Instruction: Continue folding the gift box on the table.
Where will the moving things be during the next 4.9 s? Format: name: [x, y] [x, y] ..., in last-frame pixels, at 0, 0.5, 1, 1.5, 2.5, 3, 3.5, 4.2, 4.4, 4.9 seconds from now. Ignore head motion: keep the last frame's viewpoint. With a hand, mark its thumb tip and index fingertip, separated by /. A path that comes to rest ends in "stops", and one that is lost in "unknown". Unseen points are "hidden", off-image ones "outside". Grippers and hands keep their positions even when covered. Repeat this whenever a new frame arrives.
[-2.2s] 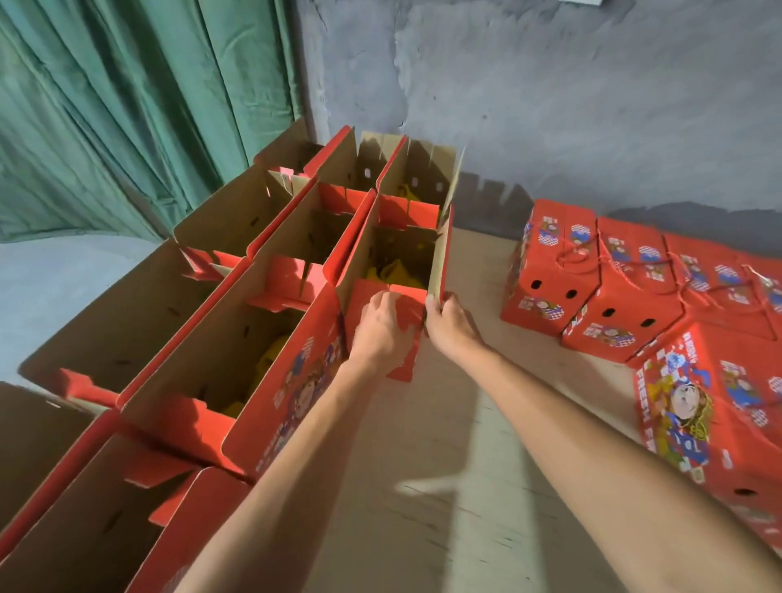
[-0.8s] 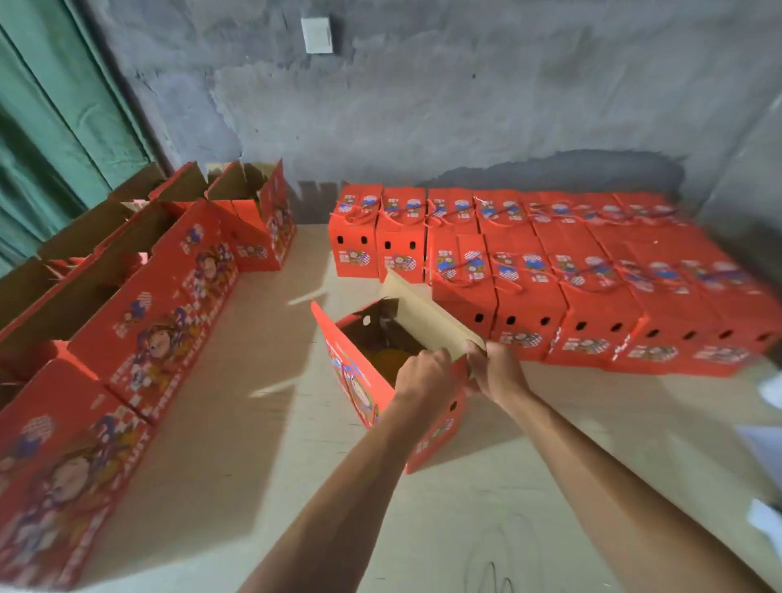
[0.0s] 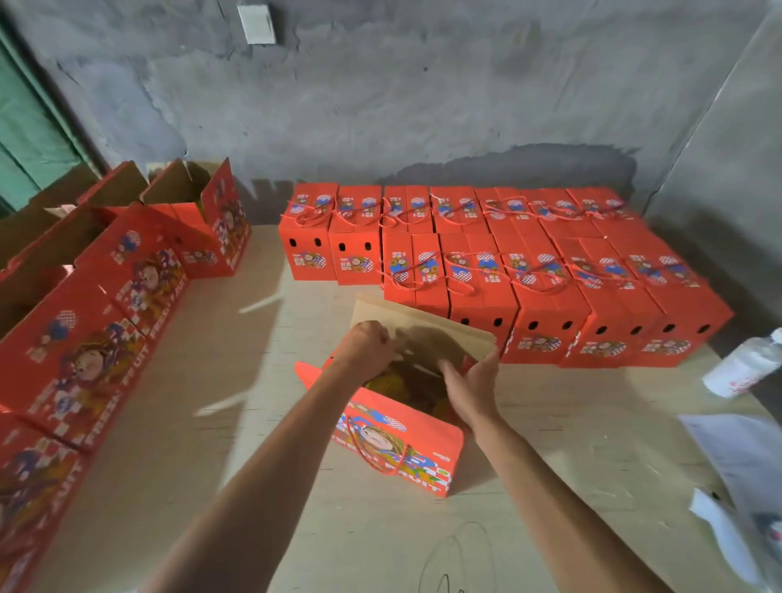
red fruit gift box: [403, 403] [395, 392] [401, 402] [403, 408] [408, 421] stops
left hand: [392, 338]/[385, 345] [362, 362]/[341, 347] [360, 395]/[353, 366] [374, 419]/[343, 370] [350, 392]/[329, 357] [343, 402]/[335, 377] [342, 402]/[340, 377] [343, 403]/[345, 395] [347, 408]/[355, 407] [354, 384]/[344, 385]
right hand: [442, 363]/[492, 345] [436, 352]/[486, 321] [445, 347]/[467, 317] [444, 360]/[469, 333] [466, 371]/[457, 357] [485, 385]/[459, 359] [452, 393]/[461, 355] [456, 400]/[456, 371] [458, 398]/[455, 374] [458, 390]/[466, 371]

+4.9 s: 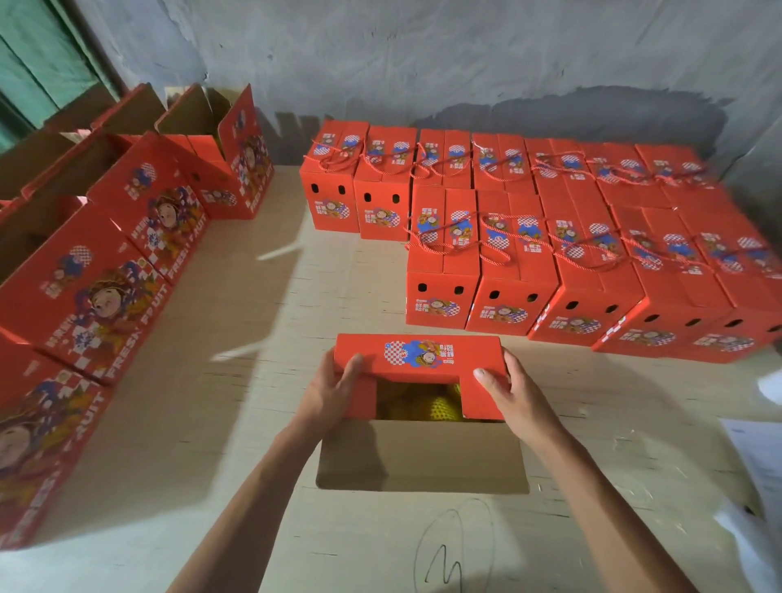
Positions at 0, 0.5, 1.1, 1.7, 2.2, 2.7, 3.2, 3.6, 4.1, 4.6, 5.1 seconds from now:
red fruit gift box: [420, 401] [422, 401] [420, 402] [418, 407] [417, 394] [416, 391] stops
left hand: [367, 354]/[357, 351] [390, 387]/[345, 333] [366, 380]/[367, 360] [333, 432]/[347, 408] [358, 394]/[359, 360] [379, 375]/[377, 381] [408, 377]/[406, 378] [421, 369]/[417, 375] [348, 364]/[331, 370] [349, 366]/[357, 374] [363, 364]/[356, 367]
right hand: [479, 370]/[490, 349] [482, 368]/[505, 345] [483, 380]/[498, 382] [515, 436]/[489, 399] [481, 392]/[488, 363] [469, 377]/[475, 376] [466, 369]/[467, 372] [465, 371]/[465, 364] [482, 366]/[495, 344] [480, 366]/[486, 348] [484, 365]/[486, 351]

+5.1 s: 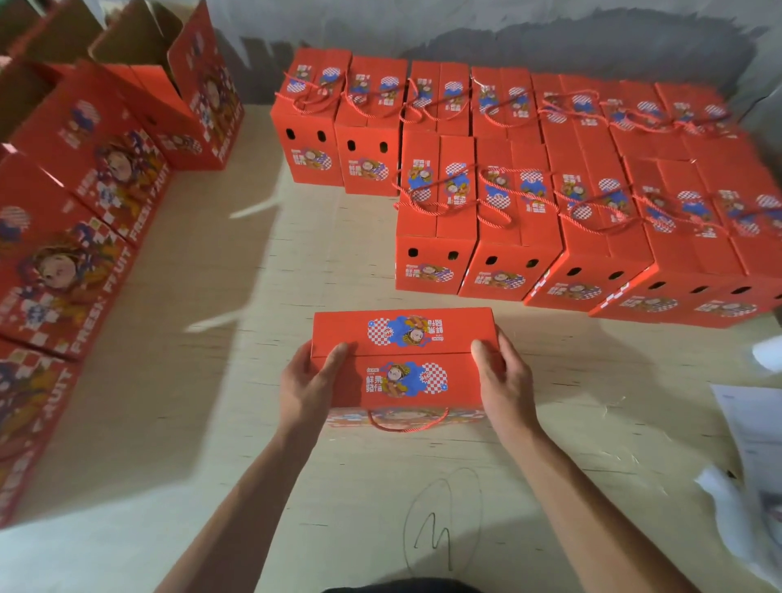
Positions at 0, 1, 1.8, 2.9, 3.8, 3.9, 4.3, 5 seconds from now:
red fruit gift box: [406, 366] [382, 355] [315, 376] [330, 376] [310, 391] [311, 391] [313, 389] [276, 250]
left hand: [347, 344]/[341, 344] [352, 380]/[368, 387] [300, 357]/[261, 371] [282, 349]/[253, 382] [267, 295]/[264, 341] [277, 295]/[275, 335] [232, 279]/[248, 286] [293, 221]/[203, 141]
right hand: [479, 342]/[481, 326] [441, 354]/[471, 355] [324, 420]/[332, 406] [339, 372]/[356, 373] [246, 366]/[241, 357] [259, 369]/[249, 384] [246, 292]/[242, 321] [207, 57]/[191, 97]

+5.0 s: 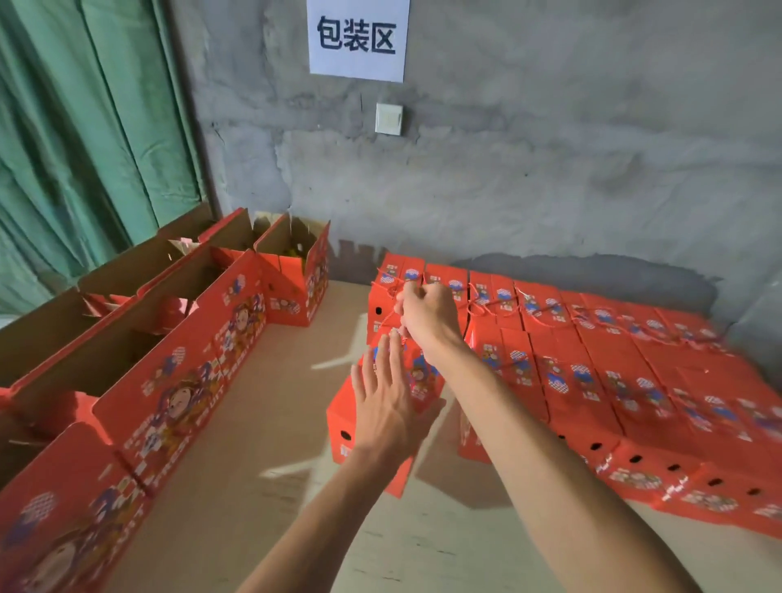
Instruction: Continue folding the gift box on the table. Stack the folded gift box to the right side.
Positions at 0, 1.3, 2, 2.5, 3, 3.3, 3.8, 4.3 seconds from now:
red fruit gift box: [389, 410] [441, 387] [437, 377] stops
left hand: [444, 395]/[391, 334] [468, 358]/[437, 330] [390, 349]/[397, 341] [237, 397]/[244, 392] [219, 347]/[226, 342] [250, 275]/[253, 268] [294, 271]/[292, 245] [292, 266]/[292, 270]
right hand: [412, 290]/[396, 310] [448, 303]/[441, 310] [392, 318]/[397, 332] [216, 380]/[222, 390] [207, 326]/[210, 334] [242, 251]/[244, 259] [296, 267]/[295, 242] [311, 281]/[311, 265]

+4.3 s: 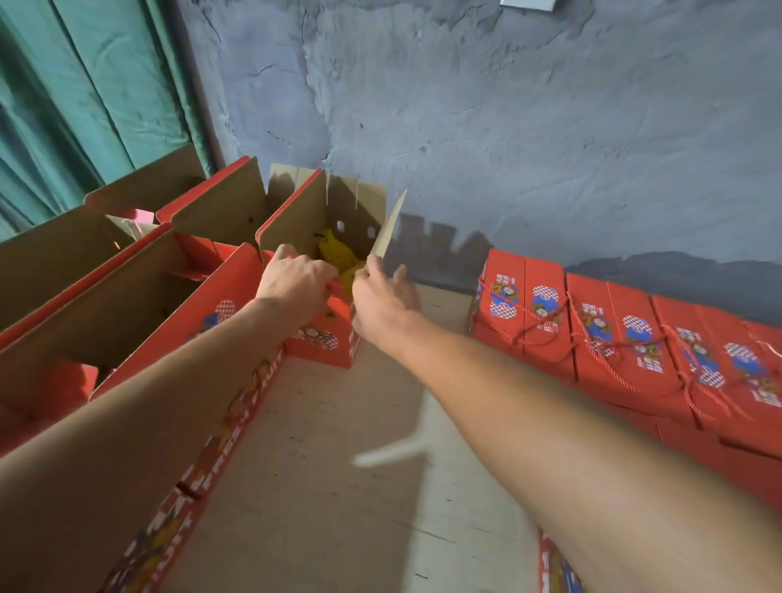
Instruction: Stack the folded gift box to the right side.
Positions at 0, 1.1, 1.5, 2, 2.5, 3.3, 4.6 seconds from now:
red fruit gift box: [332, 267] [385, 349] [420, 506] outside outside hidden hidden
left hand: [328, 278]/[328, 286] [416, 401]/[404, 407] outside outside unknown
right hand: [364, 312]/[365, 275] [459, 374]/[458, 405] outside outside unknown

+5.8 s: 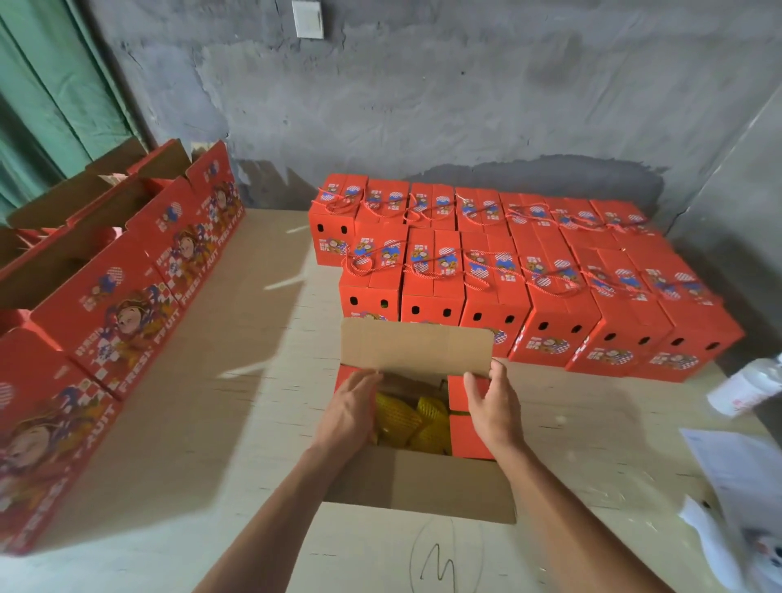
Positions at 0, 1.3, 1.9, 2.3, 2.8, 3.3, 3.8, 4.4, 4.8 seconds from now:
left hand: [369, 393]/[379, 376] [374, 402]/[369, 371] [391, 409]/[386, 371] [392, 401]/[388, 370] [380, 387]/[392, 361] [361, 391]/[366, 360] [359, 395]/[361, 390] [365, 391]/[362, 371] [367, 394]/[357, 361]
right hand: [470, 375]/[487, 362] [458, 415]/[479, 377] [455, 419]/[477, 376] [460, 416]/[485, 383] [464, 408]/[481, 382] [479, 409]/[481, 378] [481, 418]/[483, 398] [481, 415]/[482, 401] [474, 412]/[491, 433]

